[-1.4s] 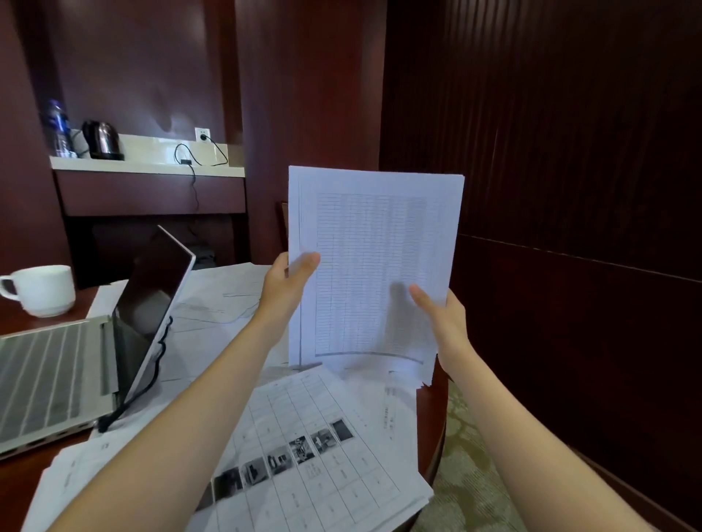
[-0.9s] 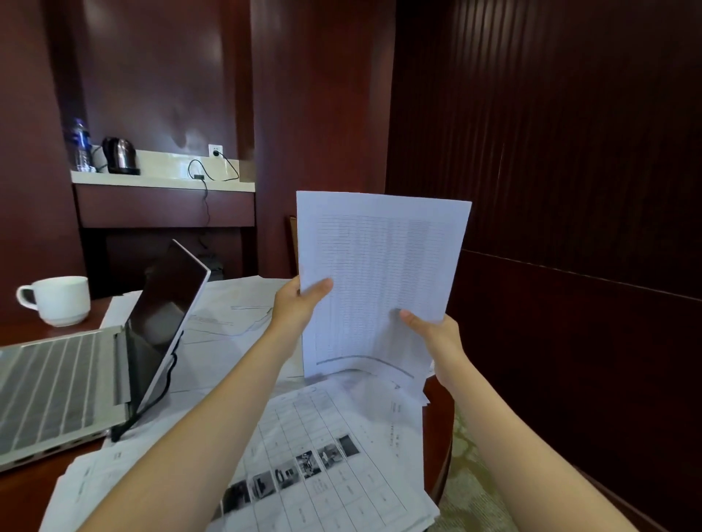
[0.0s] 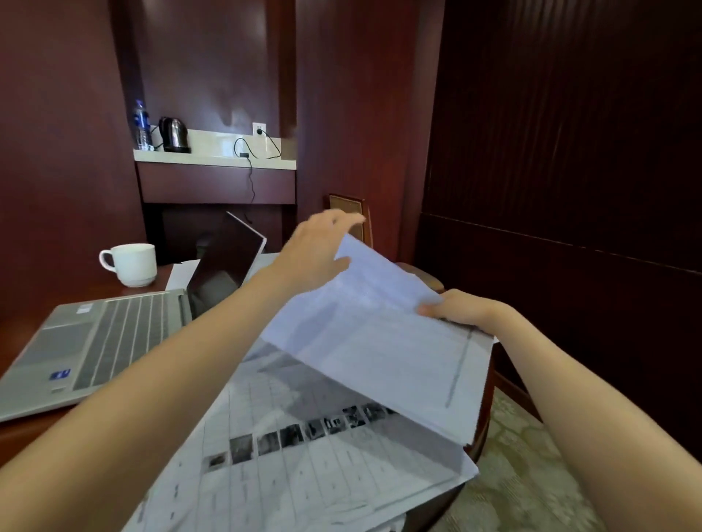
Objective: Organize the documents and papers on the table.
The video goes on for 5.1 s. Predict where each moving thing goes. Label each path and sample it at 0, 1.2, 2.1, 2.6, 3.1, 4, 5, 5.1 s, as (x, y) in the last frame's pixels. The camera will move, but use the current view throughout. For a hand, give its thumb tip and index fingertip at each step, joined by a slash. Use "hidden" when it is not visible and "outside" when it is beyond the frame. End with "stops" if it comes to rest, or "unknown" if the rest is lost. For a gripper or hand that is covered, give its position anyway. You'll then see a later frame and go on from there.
sheaf of dense spreadsheet pages: (378, 335) (299, 453) (308, 440) (310, 432) (322, 434) (348, 426) stops
sheaf of text pages with a diagram: hidden (341, 330) (411, 347) (406, 309) (431, 322) (463, 254) (400, 313) (403, 292)
left hand: (349, 254)/(360, 210) (283, 373)/(272, 364) (319, 393)/(333, 370) (316, 376)/(333, 353) (342, 356)/(332, 323) (412, 256)/(394, 251) (374, 270)/(359, 272) (364, 258)/(350, 260)
right hand: (411, 310)/(422, 316) (378, 348)/(379, 347) (398, 357)/(410, 357) (430, 327)/(434, 319) (497, 277)/(492, 281) (543, 233)/(549, 232) (499, 282)/(489, 277) (499, 265)/(493, 258)

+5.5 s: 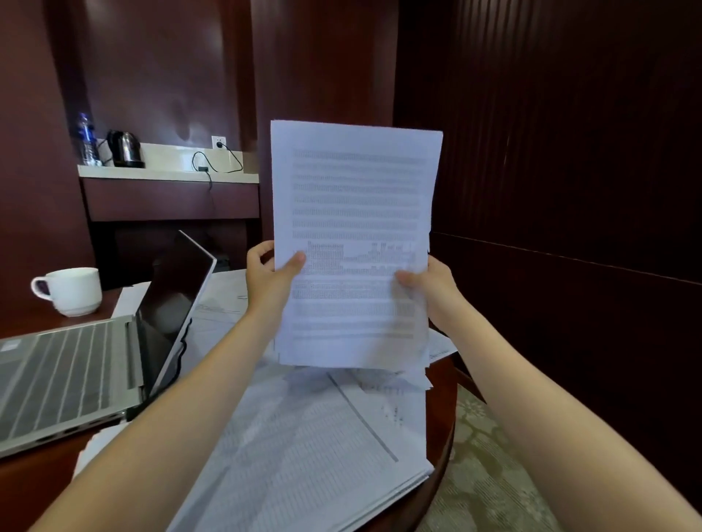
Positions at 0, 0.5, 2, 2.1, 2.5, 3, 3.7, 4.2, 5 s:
sheaf of text pages with a diagram: (353, 247) (356, 288) (310, 390) (306, 393) (281, 449) (276, 469) (291, 471) stops
table sheet with red stamp: hidden hidden hidden hidden (379, 338) (371, 352) (386, 340) (410, 307) (448, 262)
left hand: (303, 251)/(282, 242) (318, 254)/(306, 239) (332, 317)/(329, 282) (329, 315)/(323, 292) (285, 359)/(283, 350) (288, 377)/(296, 376) (328, 361)/(332, 348) (336, 354)/(343, 332) (376, 319)/(393, 296)
right hand: (397, 275)/(395, 256) (382, 280)/(388, 265) (400, 352)/(396, 345) (389, 353)/(383, 344) (357, 397)/(355, 393) (407, 369)/(411, 372) (419, 336)/(427, 334) (457, 331)/(453, 329) (508, 304)/(504, 301)

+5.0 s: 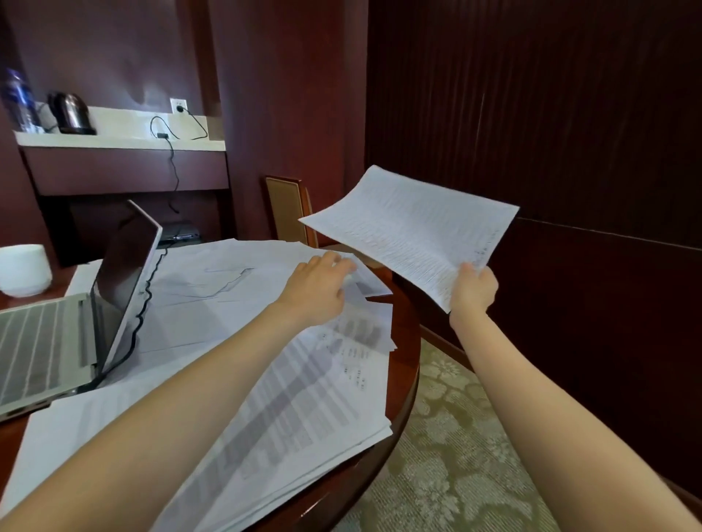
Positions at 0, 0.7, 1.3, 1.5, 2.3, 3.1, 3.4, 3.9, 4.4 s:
table sheet with red stamp: (411, 225) (265, 356) (203, 426) (211, 430) (216, 404) (171, 349) (176, 358) (170, 356) (147, 234)
thick stack of documents: (307, 478) (307, 478) (307, 478) (216, 515) (209, 429) (153, 363) (163, 368) (154, 367) (127, 239)
left hand: (338, 285)/(355, 261) (238, 311)/(263, 316) (69, 436)/(50, 424) (49, 458)/(31, 416) (90, 401)/(10, 388) (53, 306)/(21, 282) (63, 324)/(42, 306) (9, 274)/outside outside
right hand: (469, 265)/(466, 262) (355, 331)/(353, 340) (333, 370)/(342, 381) (332, 369)/(336, 375) (304, 365)/(301, 326) (280, 303)/(282, 271) (275, 326)/(277, 292) (269, 319)/(270, 272) (293, 274)/(294, 274)

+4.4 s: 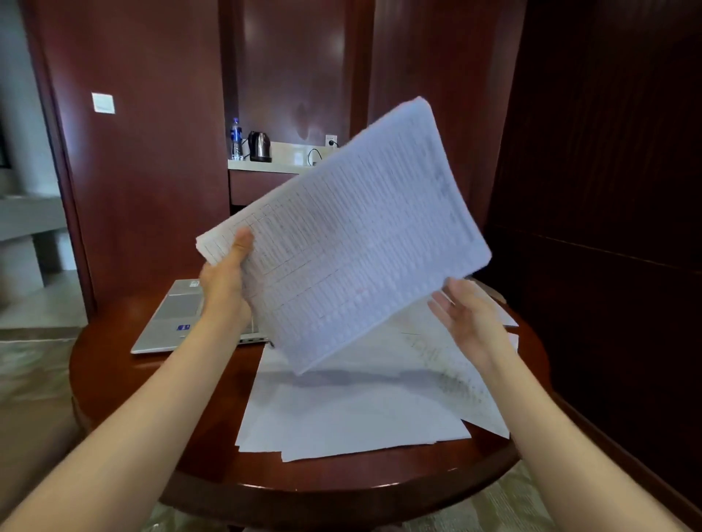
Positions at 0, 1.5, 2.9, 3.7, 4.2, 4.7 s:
table sheet with red stamp: (346, 236) (371, 265) (314, 408) (267, 434) stops
thick stack of documents: (346, 236) (370, 265) (313, 410) (327, 487) stops
blank white sheet: (367, 411) (367, 411) (367, 411) (412, 385) (430, 359) (467, 325)
left hand: (252, 228)/(247, 238) (338, 234)/(327, 224) (389, 292)/(358, 312) (368, 303)/(346, 337) (371, 307)/(354, 331) (400, 306)/(384, 333)
right hand: (441, 282)/(444, 282) (401, 266)/(401, 244) (372, 343)/(363, 333) (389, 356)/(399, 358) (450, 339)/(457, 337) (488, 287)/(482, 287)

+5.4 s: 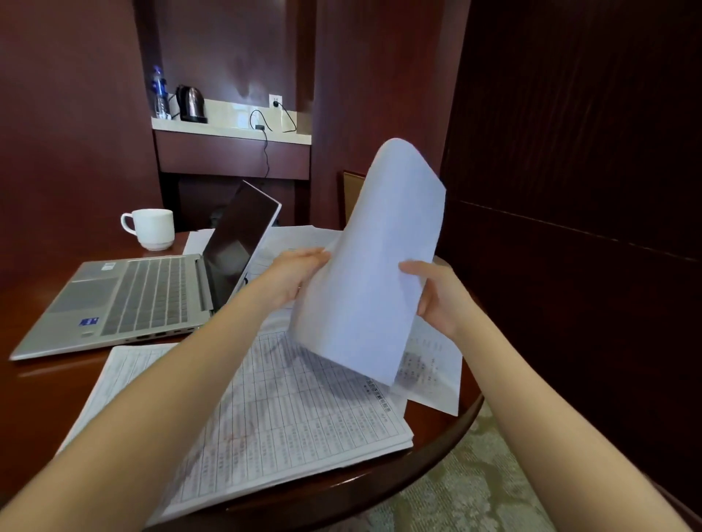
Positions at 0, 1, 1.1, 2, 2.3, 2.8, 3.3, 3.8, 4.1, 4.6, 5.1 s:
blank white sheet: (371, 269) (282, 400) (281, 402) (275, 417) stops
sheet with sparse printed table: (428, 367) (428, 367) (428, 367) (401, 349) (404, 344) (410, 327) (418, 262) (406, 278) (368, 303) (305, 368) (287, 392)
left hand: (332, 255)/(336, 256) (268, 326)/(271, 324) (289, 324)/(287, 320) (332, 315)/(316, 319) (329, 312)/(316, 313) (327, 312)/(317, 312) (353, 310)/(355, 309) (356, 296)/(367, 305) (305, 293)/(313, 286) (253, 308)/(261, 308) (258, 304)/(262, 317)
right hand: (394, 269)/(384, 259) (370, 335)/(370, 330) (366, 339)/(366, 332) (443, 322)/(465, 312) (435, 328)/(444, 331) (424, 306)/(427, 305) (437, 235)/(433, 235) (415, 254)/(405, 245) (404, 300)/(402, 286) (421, 310)/(412, 315) (386, 328)/(386, 333)

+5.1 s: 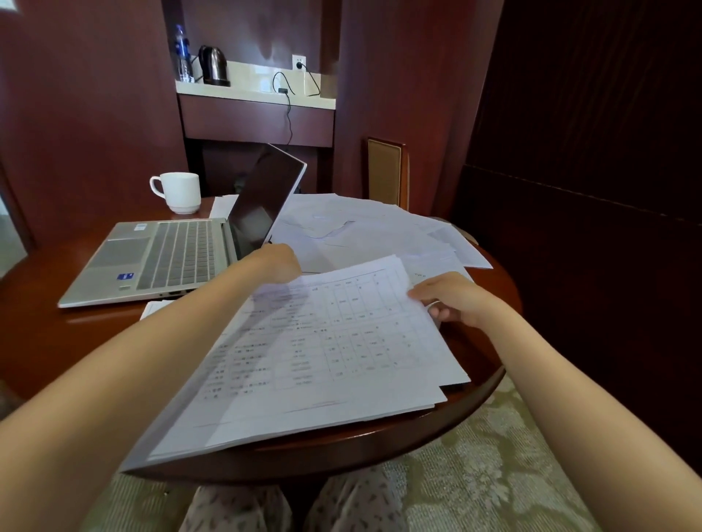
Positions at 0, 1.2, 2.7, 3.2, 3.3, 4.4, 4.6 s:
sheet with sparse printed table: (313, 346) (297, 365) (297, 365) (297, 365) (297, 365) hidden hidden
application form pages: (430, 269) (409, 307) (404, 172) (396, 214) (400, 218) (303, 347) (303, 357)
left hand: (283, 266)/(286, 278) (338, 273)/(319, 294) (347, 184)/(338, 162) (339, 184)/(321, 158) (336, 180)/(312, 150) (285, 285)/(300, 293) (305, 291)/(314, 284)
right hand: (409, 294)/(410, 299) (415, 298)/(423, 297) (430, 220)/(437, 200) (442, 207)/(444, 196) (447, 201)/(450, 204) (392, 281)/(392, 286) (397, 298)/(398, 300)

